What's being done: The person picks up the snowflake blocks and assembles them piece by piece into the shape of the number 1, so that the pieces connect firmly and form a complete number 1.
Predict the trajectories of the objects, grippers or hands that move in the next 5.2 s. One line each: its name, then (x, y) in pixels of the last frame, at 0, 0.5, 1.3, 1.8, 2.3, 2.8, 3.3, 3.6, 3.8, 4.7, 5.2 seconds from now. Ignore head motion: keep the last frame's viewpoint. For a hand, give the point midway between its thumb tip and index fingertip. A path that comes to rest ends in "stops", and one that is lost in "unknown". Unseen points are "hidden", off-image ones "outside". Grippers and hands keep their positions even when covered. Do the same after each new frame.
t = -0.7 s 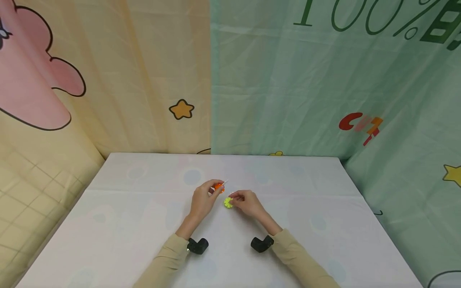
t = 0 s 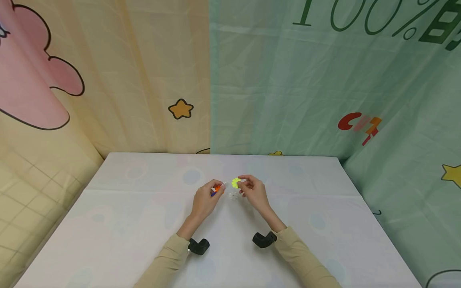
yellow-green snowflake block: (236, 183) (234, 182) (234, 182) (233, 183) (232, 180) (230, 177) (228, 176) (228, 175) (229, 175) (233, 180) (234, 182)
white snowflake block: (233, 195) (233, 195) (233, 195) (233, 195) (233, 195) (233, 195) (234, 193) (233, 197) (232, 198) (242, 176) (240, 176)
left hand: (223, 187) (225, 189) (226, 188) (226, 186) (227, 183) (224, 179) (222, 178) (223, 177) (224, 178) (226, 185) (227, 188)
right hand: (236, 182) (234, 180) (233, 180) (234, 180) (236, 178) (234, 187) (231, 196) (232, 198) (232, 197) (239, 173) (238, 173)

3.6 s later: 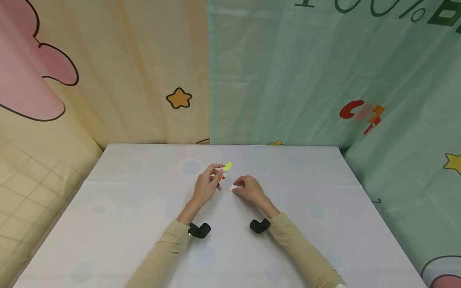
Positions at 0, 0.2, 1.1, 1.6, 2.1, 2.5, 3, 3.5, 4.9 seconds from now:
yellow-green snowflake block: (228, 166) (229, 167) (233, 172) (234, 173) (235, 173) (236, 174) (236, 175) (237, 177) (241, 169)
white snowflake block: (233, 188) (232, 189) (242, 168) (240, 168) (240, 168) (241, 169) (242, 171) (241, 173) (243, 164)
chain of white, blue and orange snowflake blocks: (219, 179) (219, 180) (217, 181) (219, 182) (221, 183) (223, 184) (223, 186) (224, 187) (231, 192)
left hand: (223, 169) (223, 169) (226, 176) (227, 179) (228, 179) stops
right hand: (232, 189) (232, 188) (239, 164) (238, 165) (238, 165) (239, 166) (239, 168) (239, 170) (242, 159)

